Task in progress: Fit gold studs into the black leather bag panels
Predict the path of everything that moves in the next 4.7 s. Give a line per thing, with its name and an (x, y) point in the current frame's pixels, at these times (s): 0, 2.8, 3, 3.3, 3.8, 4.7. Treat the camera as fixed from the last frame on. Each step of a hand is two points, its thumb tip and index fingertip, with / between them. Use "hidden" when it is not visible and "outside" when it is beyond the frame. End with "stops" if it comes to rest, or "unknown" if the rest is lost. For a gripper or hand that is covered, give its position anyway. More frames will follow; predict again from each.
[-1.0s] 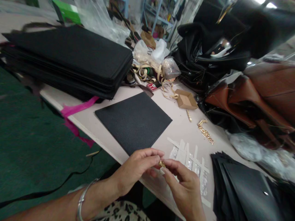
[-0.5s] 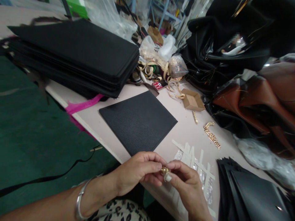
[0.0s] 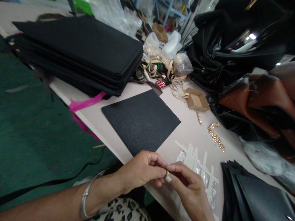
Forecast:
black leather panel: (141, 121) (141, 121) (141, 121) (141, 121) (141, 121) (123, 149)
gold stud: (167, 174) hidden (137, 146) (138, 149) (137, 147) (136, 143)
left hand: (170, 174)/(168, 171) (140, 152)/(143, 149) (137, 148)/(142, 145) (139, 151)/(141, 143) (141, 146)/(140, 146) (89, 148)/(86, 149)

